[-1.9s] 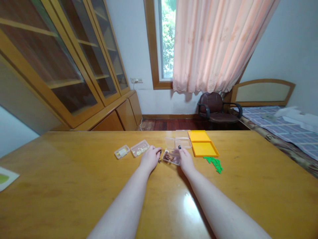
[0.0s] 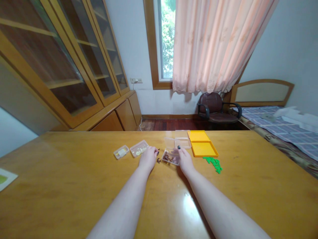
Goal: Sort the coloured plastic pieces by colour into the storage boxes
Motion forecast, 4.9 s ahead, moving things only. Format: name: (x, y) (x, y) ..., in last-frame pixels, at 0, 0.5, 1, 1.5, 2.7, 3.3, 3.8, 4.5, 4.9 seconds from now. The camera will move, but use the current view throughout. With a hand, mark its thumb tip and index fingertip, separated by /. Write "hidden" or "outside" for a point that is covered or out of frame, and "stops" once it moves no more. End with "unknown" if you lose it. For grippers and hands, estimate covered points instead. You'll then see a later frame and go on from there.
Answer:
small brown plastic pieces: (158, 155) (158, 150) (158, 157) (164, 152) (167, 157) stops
left hand: (157, 151)/(158, 152) (157, 150)/(159, 147) (157, 153)/(158, 154) (161, 152)/(163, 150) (158, 157)/(158, 157) (164, 155)/(165, 153) (156, 155)/(156, 156) (154, 157)/(155, 158) (158, 152)/(160, 149)

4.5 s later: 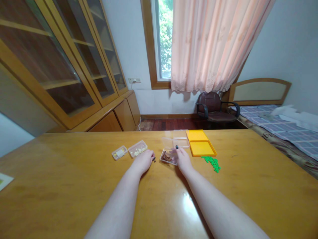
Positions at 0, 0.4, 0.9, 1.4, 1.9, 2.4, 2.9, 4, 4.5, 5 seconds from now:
clear plastic hinged box: (169, 155) (170, 156) (169, 156) (170, 156) (170, 155) (168, 153) (166, 152) (169, 150) (169, 150) (158, 151)
small brown plastic pieces: (166, 157) (167, 158) (167, 158) (167, 158) (167, 157) (164, 157) (162, 155) hidden hidden (158, 154)
left hand: (153, 157)/(154, 158) (157, 153)/(158, 149) (155, 159)/(154, 161) (163, 154)/(163, 150) (167, 163)/(163, 144) (169, 163)/(160, 143) (166, 161)/(160, 144) (165, 151)/(164, 147) (164, 151)/(164, 148) (152, 148)/(151, 150)
right hand: (176, 147)/(173, 149) (176, 147)/(173, 149) (176, 147)/(173, 150) (176, 147)/(173, 149) (175, 147)/(172, 149) (177, 152)/(171, 147) (175, 147)/(169, 147) (169, 152)/(170, 149) stops

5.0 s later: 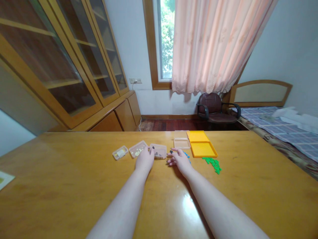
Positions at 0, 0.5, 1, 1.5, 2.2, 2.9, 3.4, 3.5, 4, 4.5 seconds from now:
clear plastic hinged box: (159, 151) (162, 149) (162, 147) (159, 143) stops
clear plastic hinged box: (181, 141) (181, 141) (181, 141) (181, 141) (181, 141) (183, 141) (199, 149) (199, 150) (196, 153) (195, 155)
small brown plastic pieces: (158, 155) (162, 152) hidden hidden (156, 145) stops
left hand: (152, 149)/(152, 150) (158, 151)/(157, 147) (163, 157)/(165, 150) (162, 157)/(161, 145) (173, 153)/(174, 148) (176, 149)/(177, 150) (176, 153)/(179, 147) (175, 153)/(178, 150) (176, 155)/(176, 155) (175, 154)/(176, 154)
right hand: (171, 154)/(172, 150) (172, 151)/(174, 149) (171, 152)/(173, 149) (170, 152)/(171, 152) (186, 164)/(190, 171) unknown

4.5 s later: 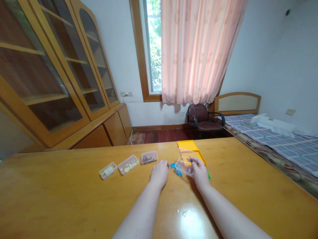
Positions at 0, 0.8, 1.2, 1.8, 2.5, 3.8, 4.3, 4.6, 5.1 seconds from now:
clear plastic hinged box: (186, 165) (186, 165) (186, 165) (184, 166) (190, 163) (173, 164) (160, 168) (151, 174) (171, 164)
left hand: (167, 166)/(168, 166) (168, 166)/(168, 167) (168, 166)/(168, 167) (167, 165)/(167, 167) (172, 166)/(173, 157) (177, 172)/(178, 163) (167, 172)/(171, 166) (160, 177)/(163, 172) (155, 167)/(158, 164)
right hand: (192, 161)/(190, 158) (192, 161)/(191, 158) (192, 161)/(190, 158) (190, 160)/(190, 158) (196, 160)/(196, 157) (179, 162)/(177, 157) (168, 166)/(165, 162) (159, 171)/(157, 166) (177, 159)/(176, 156)

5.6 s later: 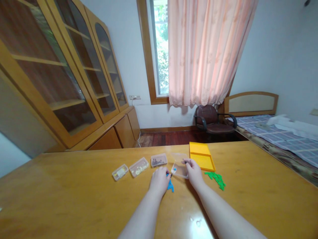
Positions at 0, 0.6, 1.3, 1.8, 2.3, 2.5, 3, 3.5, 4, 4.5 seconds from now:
left hand: (170, 175)/(169, 175) (168, 174)/(168, 174) (165, 170)/(165, 172) (166, 169)/(167, 165) (168, 178)/(170, 177) (167, 177)/(169, 178) (166, 175)/(168, 176) (165, 176)/(164, 177) stops

